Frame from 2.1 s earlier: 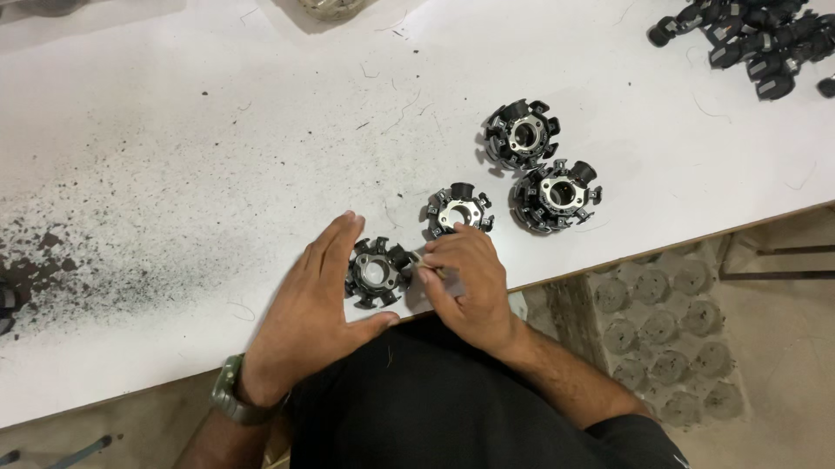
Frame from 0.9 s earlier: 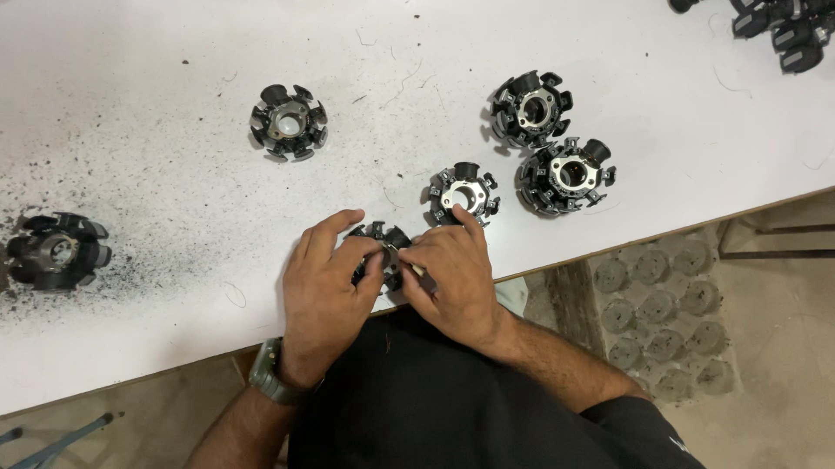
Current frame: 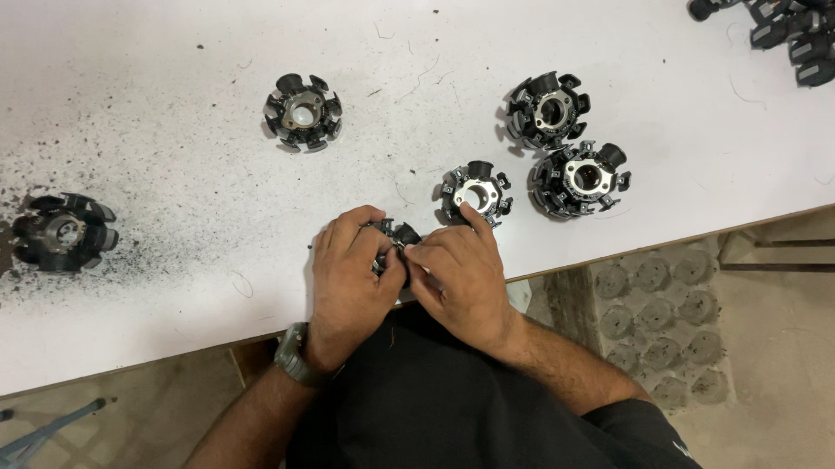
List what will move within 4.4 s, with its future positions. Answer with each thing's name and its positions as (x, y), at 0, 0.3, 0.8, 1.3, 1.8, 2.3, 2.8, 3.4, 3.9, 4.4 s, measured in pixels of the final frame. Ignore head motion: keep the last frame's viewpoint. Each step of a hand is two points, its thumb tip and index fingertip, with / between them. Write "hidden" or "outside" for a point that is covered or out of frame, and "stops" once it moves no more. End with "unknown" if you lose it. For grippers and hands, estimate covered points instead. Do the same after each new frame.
small scraper blade with taped handle: (420, 270) (433, 262) (432, 257) (430, 257) (420, 267) (420, 272) (461, 263) (515, 251) (592, 232) (622, 212)
black stator with metal hub: (390, 254) (391, 255) (394, 257) (394, 258) (393, 259) (395, 262) (400, 261) (412, 255) (487, 159) (589, 120)
left hand: (394, 255)/(386, 253) (382, 256)/(368, 236) (382, 251)/(375, 221) (384, 253)/(384, 236) (377, 253)/(376, 241) (378, 261)/(375, 253) (367, 235)/(383, 213) (446, 289)/(424, 207) (492, 209)/(504, 123) (555, 202)/(606, 111)
right hand: (411, 264)/(410, 251) (419, 259)/(422, 246) (418, 255)/(420, 241) (418, 257)/(420, 243) (407, 267)/(409, 253) (406, 267)/(406, 255) (405, 290)/(408, 284) (517, 266)/(533, 254) (593, 247)/(617, 246) (625, 226)/(645, 220)

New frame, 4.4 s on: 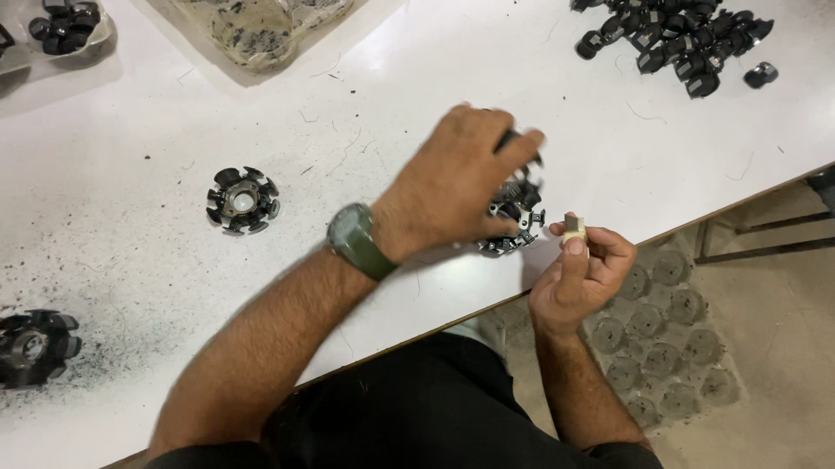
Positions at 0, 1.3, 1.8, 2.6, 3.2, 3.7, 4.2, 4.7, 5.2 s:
small scraper blade with taped handle: (573, 231) (424, 290) (407, 289) (396, 319) (395, 317) (395, 323) (398, 324) (410, 313) (403, 307)
black stator with metal hub: (506, 159) (475, 141) stops
black stator with metal hub: (243, 201) (281, 193) (334, 311) (350, 316) stops
left hand: (508, 232)/(531, 144) (326, 204)/(270, 168) (356, 334)/(364, 299) (361, 313)/(354, 304) (366, 313)/(360, 305) (365, 311)/(358, 311) (367, 313)/(362, 314) (350, 320)/(335, 311) (350, 308)/(341, 290)
right hand: (578, 243)/(595, 234) (419, 301)/(419, 287) (407, 299)/(408, 283) (384, 321)/(384, 305) (382, 317)/(379, 304) (382, 321)/(380, 311) (384, 321)/(380, 311) (394, 313)/(397, 301) (390, 306)/(391, 294)

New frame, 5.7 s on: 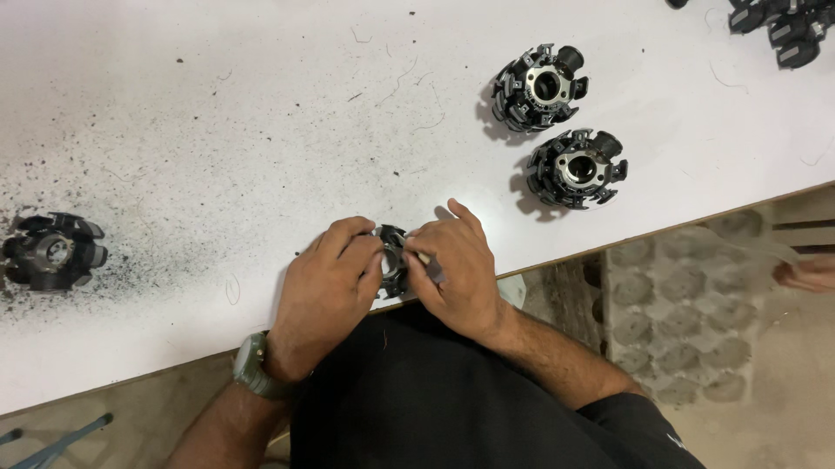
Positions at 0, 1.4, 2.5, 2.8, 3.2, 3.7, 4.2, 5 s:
small scraper blade with taped handle: (424, 259) (459, 200) (383, 259) (381, 258) (382, 257) (388, 254) (394, 251) (396, 256)
black stator with metal hub: (388, 261) (432, 206) (448, 174) stops
black stator with metal hub: (54, 250) (61, 243) (341, 254) (343, 252) (346, 251) (347, 251) (352, 253) (360, 259)
left hand: (376, 256)/(375, 242) (139, 225)/(4, 200) (346, 257)/(338, 242) (350, 256)/(345, 243) (351, 251)/(343, 250) (351, 251)/(343, 254) (352, 250)/(335, 239) (347, 249)/(346, 236)
right hand: (407, 257)/(410, 247) (448, 205)/(452, 193) (376, 262)/(375, 244) (372, 261)/(370, 243) (371, 261)/(371, 244) (368, 260)/(363, 245) (382, 250)/(382, 236) (381, 258)/(379, 244)

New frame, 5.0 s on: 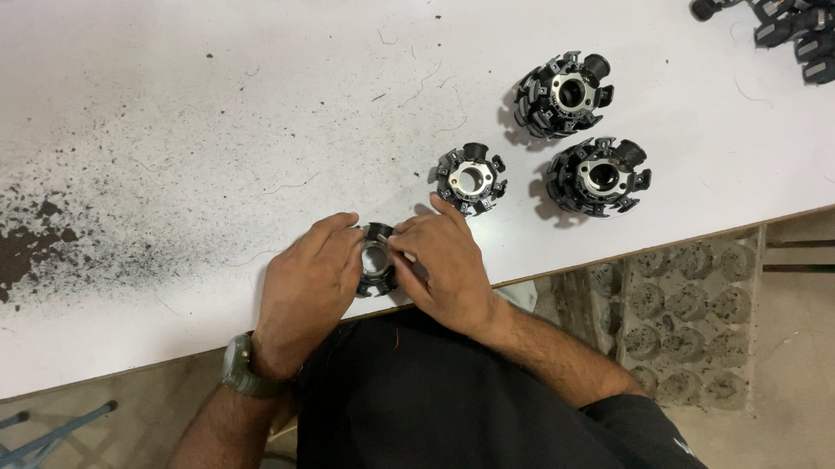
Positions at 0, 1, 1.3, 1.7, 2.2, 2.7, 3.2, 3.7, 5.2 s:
small scraper blade with taped handle: (408, 257) hidden hidden (546, 224) (576, 155) (364, 324) (472, 232) (467, 240) (442, 275)
black stator with metal hub: (569, 92) (569, 92) (569, 92) (569, 92) (609, 61) (622, 50) stops
black stator with metal hub: (373, 258) (386, 260) (443, 228) (457, 220) (544, 118) (551, 105) stops
black stator with metal hub: hidden (263, 111) (263, 111) (263, 111) (263, 111) (281, 122) (287, 180) (404, 249) (408, 258)
black stator with metal hub: hidden (275, 134) (275, 134) (275, 134) (275, 134) (289, 147) (311, 187) (286, 190) (286, 190)
black stator with metal hub: hidden (285, 150) (285, 150) (285, 150) (285, 150) (296, 164) (322, 197) hidden hidden
stack of black stators: (599, 177) (599, 177) (599, 177) (599, 177) (635, 132) (657, 116) stops
stack of black stators: (552, 104) (552, 104) (552, 104) (552, 104) (588, 72) (600, 63) stops
left hand: (360, 248)/(359, 234) (366, 271)/(364, 262) (349, 238)/(302, 196) (480, 253)/(456, 165) (543, 165)/(545, 60) (253, 123)/(257, 103) (319, 225)/(280, 112) (435, 276)/(396, 199) (409, 261)/(403, 257)
right hand: (393, 258)/(392, 244) (398, 263)/(392, 251) (457, 227)/(460, 215) (543, 231)/(564, 221) (576, 168)/(591, 158) (369, 320)/(353, 305) (474, 240)/(476, 221) (463, 252)/(472, 230) (429, 274)/(431, 257)

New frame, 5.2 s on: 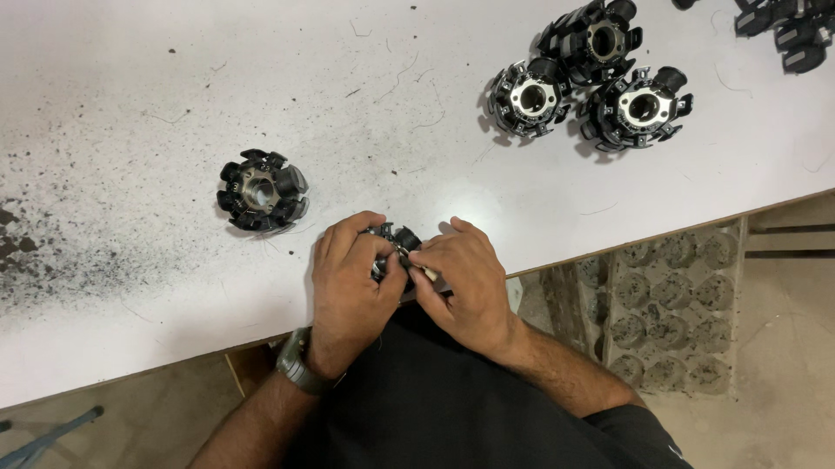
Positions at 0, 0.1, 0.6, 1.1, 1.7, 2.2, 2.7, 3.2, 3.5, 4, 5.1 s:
small scraper blade with taped handle: (427, 272) (427, 273) (441, 265) (434, 261) (428, 276) (429, 270) (449, 235) (469, 199) (429, 256) (424, 254) (420, 269)
black stator with metal hub: (390, 257) (390, 258) (391, 262) (390, 259) (392, 262) (394, 264) (400, 258) (471, 144) stops
black stator with metal hub: (261, 191) (261, 191) (261, 191) (261, 191) (261, 191) (261, 191) (261, 191) (330, 225) (379, 259) (373, 259) (382, 256)
left hand: (393, 258)/(386, 255) (394, 259)/(387, 255) (381, 260)/(366, 244) (379, 252)/(372, 234) (384, 249)/(383, 236) (378, 260)/(378, 246) (374, 260)/(369, 249) (361, 257)/(318, 169) (402, 277)/(372, 249) (360, 306)/(339, 284) (389, 257)/(381, 257)
right hand: (414, 271)/(415, 255) (413, 270)/(413, 255) (422, 261)/(426, 247) (418, 258)/(422, 247) (413, 270)/(415, 257) (412, 269)/(413, 257) (416, 257)/(415, 243) (466, 203)/(472, 190) (418, 256)/(421, 241) (410, 254)/(414, 238) (406, 268)/(406, 252)

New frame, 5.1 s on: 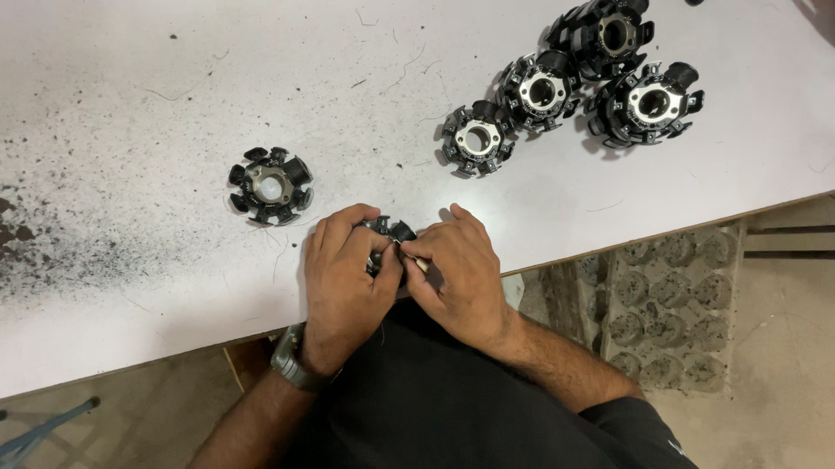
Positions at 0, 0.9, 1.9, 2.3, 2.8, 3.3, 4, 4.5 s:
small scraper blade with taped handle: (421, 264) (423, 269) (422, 275) (439, 261) (430, 262) (428, 257) (421, 277) (453, 259)
black stator with metal hub: (384, 250) (384, 254) (386, 257) (386, 258) (386, 257) (386, 259) (390, 261) (433, 244)
left hand: (390, 251)/(382, 251) (388, 261)/(383, 253) (381, 260)/(375, 257) (375, 261)/(360, 248) (375, 249)/(370, 230) (376, 257)/(378, 242) (372, 262)/(370, 250) (356, 245)/(328, 216)
right hand: (407, 263)/(407, 246) (410, 266)/(409, 251) (407, 269)/(406, 257) (422, 257)/(426, 246) (414, 257)/(419, 247) (412, 254)/(414, 242) (402, 271)/(403, 261) (437, 247)/(442, 236)

